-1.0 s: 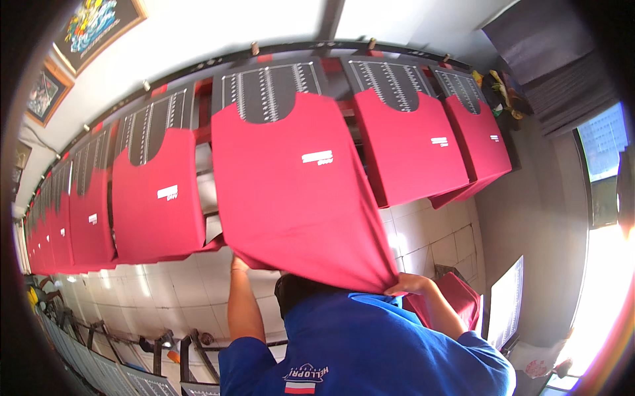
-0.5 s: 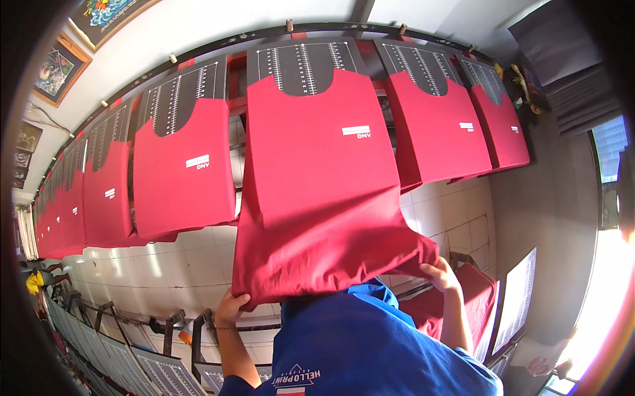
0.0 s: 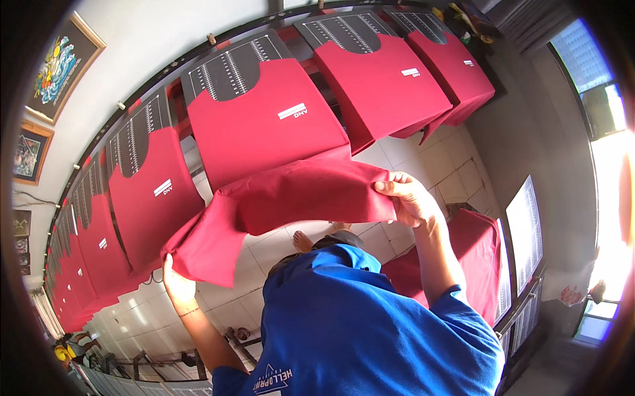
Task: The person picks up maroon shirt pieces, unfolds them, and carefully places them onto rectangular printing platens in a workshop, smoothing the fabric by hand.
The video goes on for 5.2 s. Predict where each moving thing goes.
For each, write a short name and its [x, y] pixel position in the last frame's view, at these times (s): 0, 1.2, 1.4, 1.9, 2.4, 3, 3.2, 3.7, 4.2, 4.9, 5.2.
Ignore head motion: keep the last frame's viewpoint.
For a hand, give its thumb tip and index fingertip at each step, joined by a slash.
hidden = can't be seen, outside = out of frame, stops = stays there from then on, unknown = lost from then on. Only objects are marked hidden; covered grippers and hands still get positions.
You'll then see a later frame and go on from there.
maroon shirt piece with white logo: [283, 163] [305, 105] stops
maroon shirt piece with white logo: [382, 91] [382, 91] [384, 100] [441, 104] [454, 110] [449, 107] [480, 84] [520, 22] [509, 18] [479, 84] [460, 92]
left hand: [167, 256]/[172, 241] [338, 113]/[335, 110] [342, 157]/[356, 157] [355, 210]/[349, 189] [323, 196]/[321, 179] [343, 182]/[336, 172] [321, 128]/[308, 118] unknown
right hand: [380, 180]/[371, 181] [452, 94]/[437, 96] [448, 118]/[429, 125] [512, 124]/[503, 123] [520, 105]/[509, 100] [515, 112]/[507, 117] [543, 93]/[536, 89] [567, 58]/[563, 54] [550, 23]/[548, 22] [523, 115]/[523, 117] [514, 133]/[515, 135]

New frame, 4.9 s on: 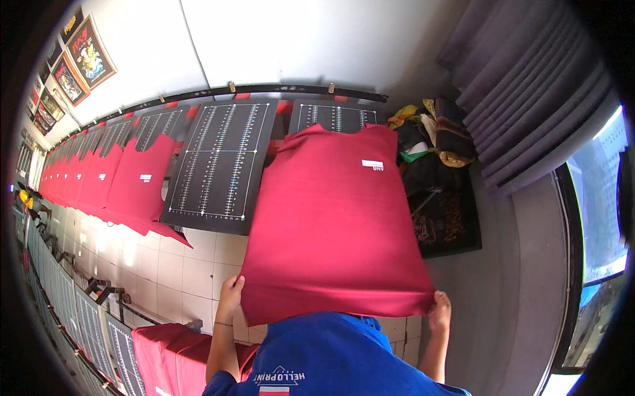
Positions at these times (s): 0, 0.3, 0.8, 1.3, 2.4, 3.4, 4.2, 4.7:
maroon shirt piece with white logo: [335, 223] [333, 225] [337, 233] [335, 204] [330, 195] [337, 202] [327, 213] [319, 211]
left hand: [243, 275]/[249, 279] [247, 296]/[250, 299] [260, 278]/[255, 274] [275, 243]/[287, 249] [264, 234]/[266, 230] [249, 247]/[252, 247] [264, 257]/[272, 255] [246, 235]/[252, 229]
right hand: [439, 293]/[436, 296] [419, 310]/[418, 313] [404, 299]/[407, 300] [406, 245]/[393, 248] [402, 227]/[402, 230] [410, 234]/[411, 237] [411, 254]/[404, 248] [435, 221]/[429, 222]

